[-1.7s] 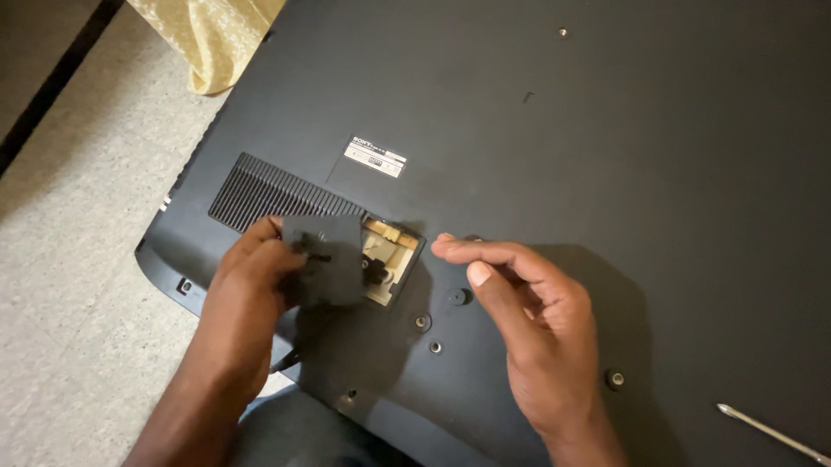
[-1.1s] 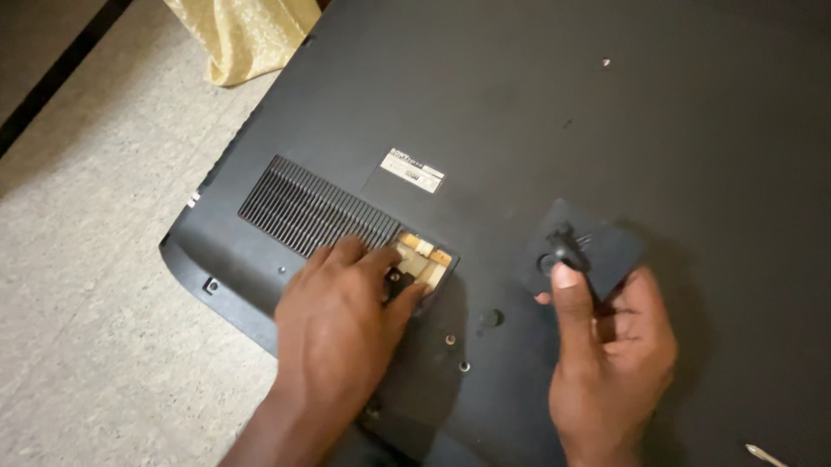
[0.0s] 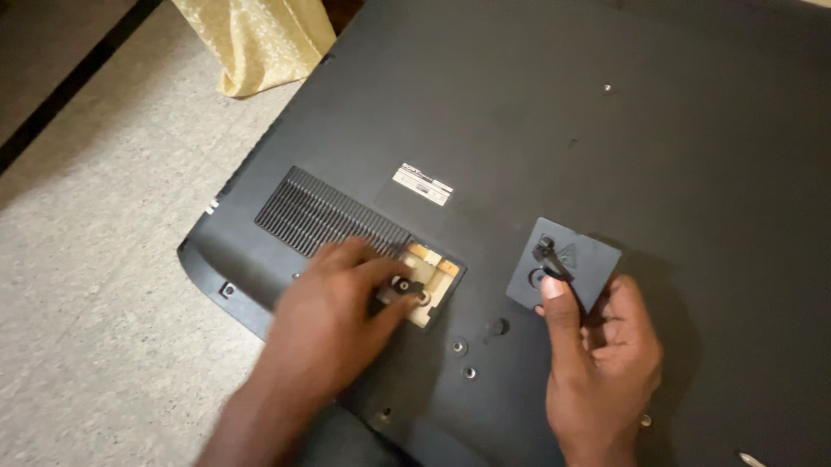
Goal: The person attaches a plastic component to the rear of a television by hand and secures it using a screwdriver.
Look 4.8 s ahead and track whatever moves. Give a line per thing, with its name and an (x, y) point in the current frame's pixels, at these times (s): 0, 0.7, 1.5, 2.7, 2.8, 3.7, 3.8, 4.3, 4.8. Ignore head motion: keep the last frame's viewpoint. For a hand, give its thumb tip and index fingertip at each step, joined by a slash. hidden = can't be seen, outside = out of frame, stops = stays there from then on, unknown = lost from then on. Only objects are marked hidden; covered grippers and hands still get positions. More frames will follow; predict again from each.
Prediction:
dark plastic cover plate: (564, 269) (558, 264) (553, 269) (450, 268) (414, 290) (433, 244) stops
black power cord with plug: (404, 292) (406, 290) (406, 295) (213, 384) (222, 387) (365, 326) (374, 328) (392, 315) (383, 316)
left hand: (412, 293)/(397, 278) (408, 306)/(395, 275) (414, 302)/(396, 282) (388, 297)/(285, 201) (386, 307)/(283, 201) (347, 357)/(347, 327) (358, 354)/(363, 326) (368, 382)/(391, 321) (378, 312)/(377, 362)
right hand: (553, 283)/(559, 276) (550, 277)/(551, 279) (544, 282)/(549, 276) (454, 272)/(473, 221) (426, 283)/(432, 243) (448, 243)/(465, 208) (447, 241)/(463, 209) stops

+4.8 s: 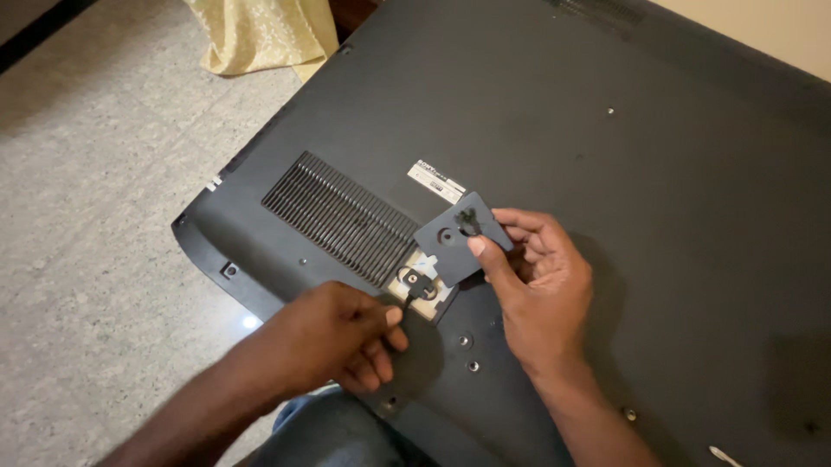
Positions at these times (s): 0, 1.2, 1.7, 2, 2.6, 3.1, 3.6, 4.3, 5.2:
dark plastic cover plate: (461, 239) (462, 233) (432, 256) (422, 274) (425, 272) (436, 274) (436, 281) (490, 217) (430, 275)
black power cord with plug: (404, 306) (415, 285) (269, 383) (267, 376) (263, 373) (259, 382) (316, 350) (392, 308) (362, 326)
left hand: (401, 302)/(394, 350) (421, 300)/(401, 289) (421, 298)/(335, 210) (409, 304)/(340, 203) (413, 302)/(346, 205) (411, 302)/(354, 212) (404, 287)/(359, 197) (391, 312)/(387, 302) (396, 333)/(404, 311)
right hand: (476, 240)/(490, 213) (481, 235)/(493, 211) (461, 252)/(465, 210) (441, 276)/(441, 245) (421, 320)/(438, 243) (464, 275)/(454, 239) (468, 267)/(444, 238) (508, 213)/(514, 165) (457, 261)/(435, 226)

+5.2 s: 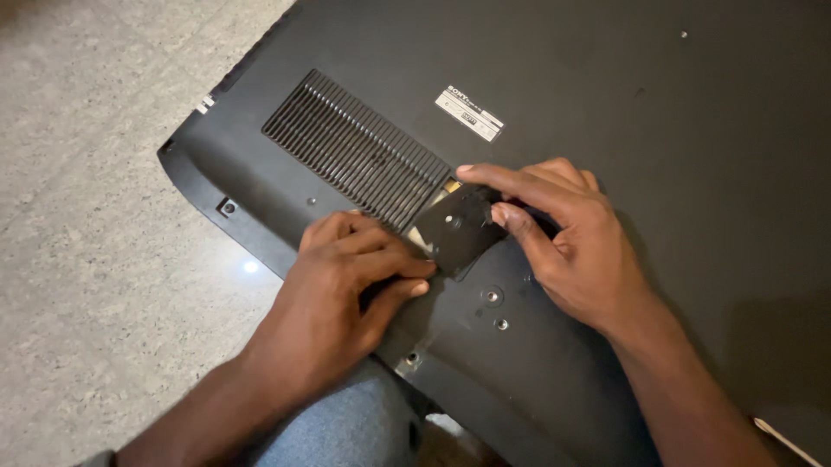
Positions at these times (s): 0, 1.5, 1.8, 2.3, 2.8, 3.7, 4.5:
dark plastic cover plate: (460, 228) (457, 233) (452, 236) (448, 238) (451, 236) (450, 233) (462, 248)
black power cord with plug: (379, 285) (395, 282) (395, 283) (396, 285) (394, 289) (392, 281) (392, 277)
left hand: (419, 294)/(428, 269) (415, 291)/(414, 272) (415, 291)/(413, 269) (413, 291)/(412, 270) (413, 290)/(409, 270) (410, 282)/(411, 258) (404, 266)/(400, 251)
right hand: (492, 213)/(468, 170) (478, 218)/(457, 192) (473, 220)/(449, 197) (463, 218)/(440, 193) (447, 262)/(429, 195) (447, 256)/(422, 197) (452, 261)/(425, 213)

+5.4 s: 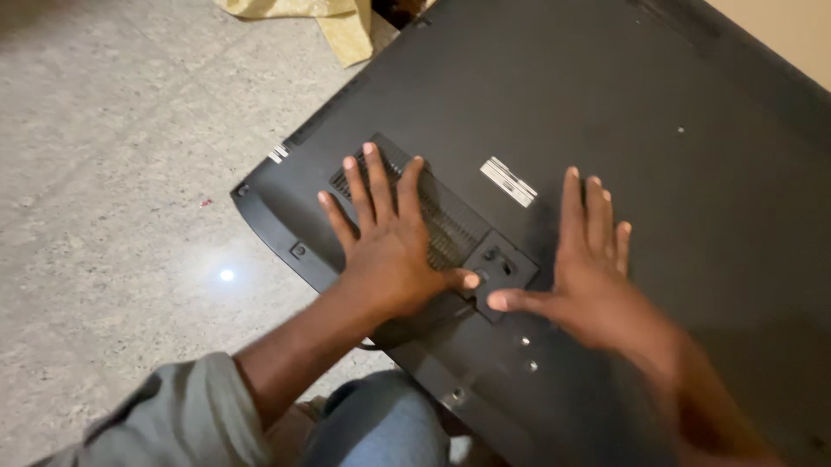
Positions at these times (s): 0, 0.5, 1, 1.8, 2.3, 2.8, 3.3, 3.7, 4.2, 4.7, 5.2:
green and yellow screwdriver: outside outside outside outside outside outside outside outside outside (753, 451) (732, 448)
small screw: hidden hidden hidden hidden outside (824, 424) hidden hidden hidden hidden hidden
left hand: (475, 292)/(412, 158) (500, 302)/(417, 144) (507, 296)/(416, 141) (470, 276)/(399, 159) (555, 282)/(537, 241) (818, 419)/(817, 422) (770, 369)/(768, 376) (716, 347)/(713, 334) (663, 301)/(665, 303) (663, 303)/(670, 302) (660, 294)/(666, 297)
right hand: (492, 304)/(575, 174) (505, 324)/(588, 158) (493, 331)/(560, 190) outside outside (820, 465)/(827, 439) (653, 372)/(662, 351) (602, 352)/(606, 331) outside outside outside

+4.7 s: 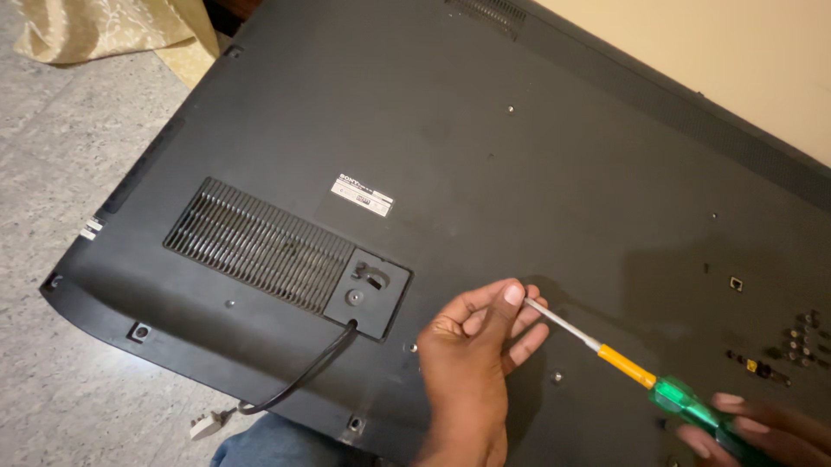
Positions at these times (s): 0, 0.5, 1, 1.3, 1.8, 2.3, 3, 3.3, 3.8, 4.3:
green and yellow screwdriver: (643, 377) (629, 379) (620, 382) (623, 383) (620, 386) (604, 388) (649, 361) (538, 317) (410, 286) (423, 284)
small screw: hidden hidden hidden (517, 294) (515, 294) (520, 296) (520, 316) (415, 301) (352, 301) (358, 298)
left hand: (510, 290)/(519, 286) (506, 283)/(514, 282) (503, 289)/(513, 284) (508, 293)/(510, 280) (505, 290)/(506, 285) (511, 297)/(511, 285) (527, 325)/(514, 301) (417, 313)/(407, 286) (356, 314)/(348, 276) (359, 315)/(361, 284)
right hand: (721, 400)/(727, 376) (719, 409)/(723, 383) (662, 433)/(699, 418) (660, 431)/(711, 411) (658, 438)/(707, 420) (666, 456)/(682, 423) (715, 383)/(789, 340) (553, 321)/(640, 259) (379, 308)/(412, 202) (393, 310)/(423, 217)

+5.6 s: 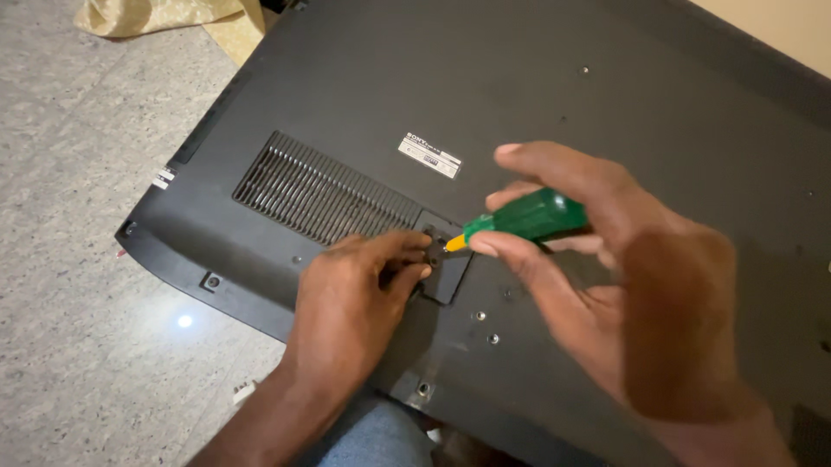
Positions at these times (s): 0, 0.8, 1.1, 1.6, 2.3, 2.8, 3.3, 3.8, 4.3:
green and yellow screwdriver: (500, 224) (570, 238) (562, 242) (529, 245) (527, 242) (520, 248) (513, 255) (420, 197) (437, 219)
left hand: (423, 270)/(422, 242) (402, 259)/(411, 240) (401, 273)/(407, 259) (435, 287)/(340, 149) (437, 295)/(333, 137) (438, 295)/(335, 138) stops
right hand: (482, 237)/(512, 149) (578, 233)/(656, 173) (572, 236)/(644, 165) (532, 255)/(595, 186) (527, 239)/(581, 178) (520, 264)/(564, 187) (520, 266)/(549, 172) (402, 243)/(364, 134) (435, 257)/(443, 205)

